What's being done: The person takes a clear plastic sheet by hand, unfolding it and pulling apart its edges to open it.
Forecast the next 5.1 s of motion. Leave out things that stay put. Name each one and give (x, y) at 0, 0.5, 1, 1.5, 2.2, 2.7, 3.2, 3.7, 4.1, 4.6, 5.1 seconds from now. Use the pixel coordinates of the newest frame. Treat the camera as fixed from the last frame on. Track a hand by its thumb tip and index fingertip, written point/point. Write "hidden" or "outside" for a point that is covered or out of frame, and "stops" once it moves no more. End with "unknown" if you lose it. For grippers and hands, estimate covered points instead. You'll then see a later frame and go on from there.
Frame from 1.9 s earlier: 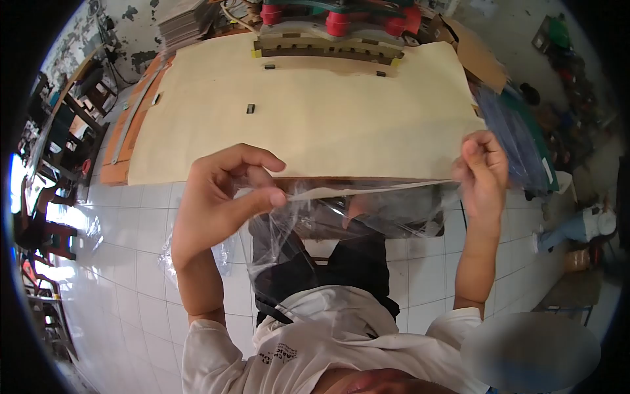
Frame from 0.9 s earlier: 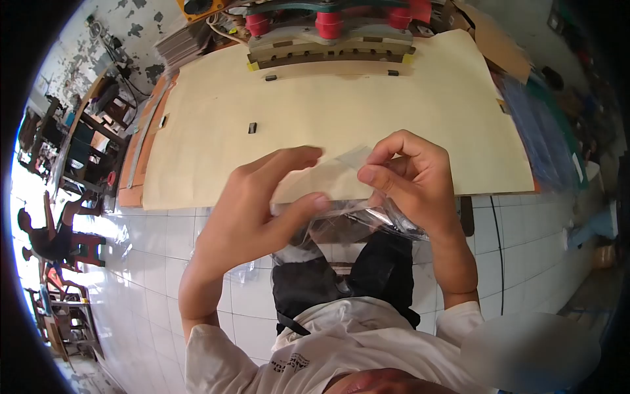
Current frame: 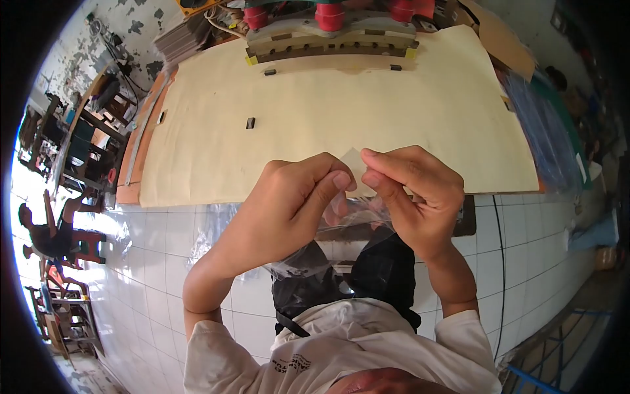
clear plastic sheet: (337, 241) (334, 240) (334, 241) (335, 244) (338, 245) (338, 247) (340, 254) (338, 256) (336, 255) (345, 247) (347, 247)
left hand: (341, 175)/(345, 192) (340, 175)/(341, 192) (341, 178)/(342, 194) (343, 181)/(345, 196) (343, 191)/(348, 199) (346, 188)/(349, 200) (348, 193)/(353, 201) (346, 198)/(353, 205) (343, 195)/(348, 203) (339, 202)/(339, 209) (342, 194)/(345, 204)
right hand: (373, 175)/(365, 151) (375, 175)/(364, 152) (375, 177)/(364, 154) (376, 180)/(366, 158) (363, 174)/(357, 171) (365, 173)/(362, 169) (366, 179)/(363, 169) (367, 180)/(361, 171) (365, 182)/(360, 172) (396, 163)/(390, 159) (402, 157)/(395, 149)

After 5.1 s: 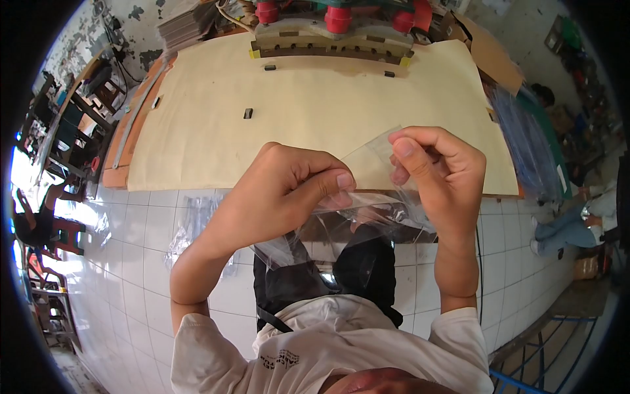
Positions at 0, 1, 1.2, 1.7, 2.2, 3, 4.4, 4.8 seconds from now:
clear plastic sheet: (346, 225) (356, 207) (356, 207) (357, 206) (352, 206) (339, 217) stops
left hand: (344, 175)/(344, 187) (314, 192)/(317, 192) (316, 192)/(319, 193) (314, 187)/(320, 192) (293, 201)/(298, 195) (292, 214)/(287, 199) (275, 198)/(285, 194) (275, 205)/(282, 197)
right hand: (401, 143)/(394, 138) (465, 120)/(458, 118) (466, 120)/(458, 117) (467, 120)/(457, 117) (483, 112)/(470, 109) (500, 124)/(488, 117) (497, 133)/(488, 126) (499, 133)/(489, 125)

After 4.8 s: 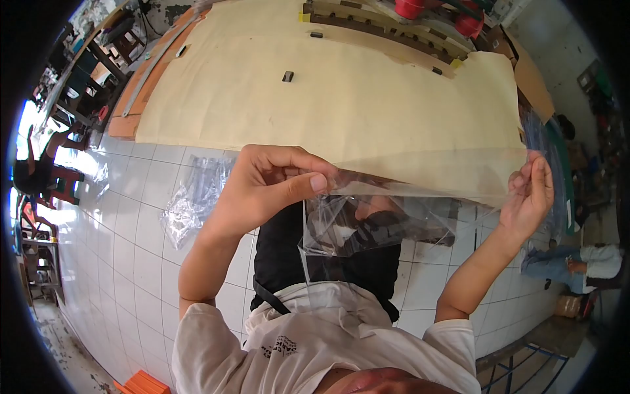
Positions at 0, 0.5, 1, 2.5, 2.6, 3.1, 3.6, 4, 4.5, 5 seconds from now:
clear plastic sheet: (379, 209) (378, 210) (375, 208) (398, 198) (395, 198) (389, 196) (386, 198) (384, 213) (375, 215) (364, 195)
left hand: (324, 183)/(331, 175) (322, 180)/(326, 174) (308, 167)/(314, 169) (266, 151)/(272, 162) (264, 153)/(272, 159) (270, 159)/(276, 158) (270, 162)/(281, 155) (263, 133)/(274, 131) (274, 100)/(283, 98) (296, 72)/(300, 72)
right hand: (541, 161)/(533, 151) (543, 163)/(534, 154) (539, 163)/(530, 155) (512, 159)/(503, 166) (514, 159)/(504, 165) (517, 159)/(507, 164) (523, 161)/(513, 163) (538, 174)/(528, 172) (543, 170)/(534, 167) (519, 139)/(512, 138)

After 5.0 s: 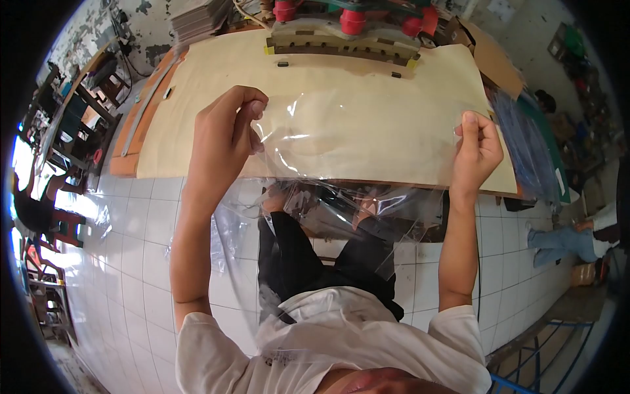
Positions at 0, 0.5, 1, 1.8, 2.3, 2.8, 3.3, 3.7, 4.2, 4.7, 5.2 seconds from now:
clear plastic sheet: (330, 192) (314, 176) (300, 180) (286, 166) (285, 143) (287, 134) (292, 135) (294, 132) (296, 132) (304, 109) (319, 108)
left hand: (259, 104)/(262, 102) (270, 76)/(271, 82) (272, 76)/(270, 83) (268, 63)/(270, 69) (276, 68)/(275, 72) (275, 70)/(267, 73) (275, 73)/(268, 75) (277, 73)/(270, 75) (271, 77)/(271, 79) (260, 75)/(257, 77) (263, 91)/(264, 89)
right hand: (469, 116)/(463, 117) (430, 82)/(428, 90) (435, 84)/(431, 93) (414, 79)/(413, 90) (401, 78)/(402, 86) (399, 80)/(401, 87) (400, 82)/(401, 88) (400, 82)/(402, 88) (402, 78)/(402, 84) (403, 69)/(402, 69) (415, 64)/(409, 70)

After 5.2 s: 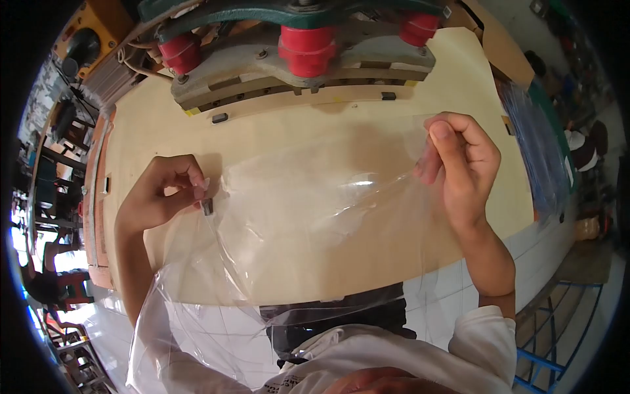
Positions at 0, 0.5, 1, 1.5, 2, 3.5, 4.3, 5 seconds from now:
clear plastic sheet: (285, 241) (335, 287) (368, 339) (404, 324) (387, 324) (401, 319) stops
left hand: (200, 193)/(199, 191) (167, 249)/(154, 214) (295, 370)/(268, 315) (400, 271)/(382, 256) (395, 266)/(376, 260) (395, 262)/(375, 261) (384, 263)/(367, 257) (388, 264)/(369, 258)
right hand: (440, 123)/(426, 129) (504, 129)/(485, 128) (506, 196)/(486, 193) (505, 208)/(495, 207) (496, 198)/(482, 197) (489, 203)/(462, 191) (479, 202)/(457, 178) (481, 199)/(454, 184)

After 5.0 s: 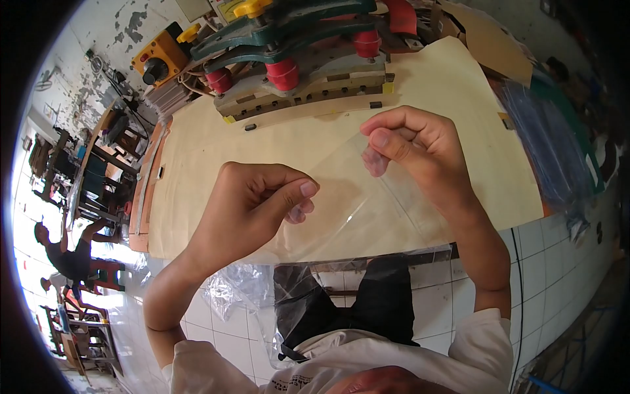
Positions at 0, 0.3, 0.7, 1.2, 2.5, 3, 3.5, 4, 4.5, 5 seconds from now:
clear plastic sheet: (325, 240) (324, 240) (323, 240) (311, 244) (261, 282) (255, 289) (264, 297) (282, 290) (280, 288) (274, 289)
left hand: (309, 184)/(310, 191) (308, 185)/(309, 192) (308, 185)/(309, 193) (282, 218)/(283, 205) (194, 260)/(205, 248) (188, 265)/(195, 257) (211, 289)/(217, 285) (211, 275)/(216, 272) (190, 246)/(205, 251) (179, 236)/(183, 237)
right hand: (376, 135)/(361, 132) (376, 134)/(361, 133) (375, 133)/(362, 135) (381, 122)/(374, 123) (438, 133)/(428, 125) (449, 139)/(438, 129) (421, 146)/(410, 137) (421, 142)/(413, 142) (432, 129)/(434, 125) (429, 142)/(430, 137)

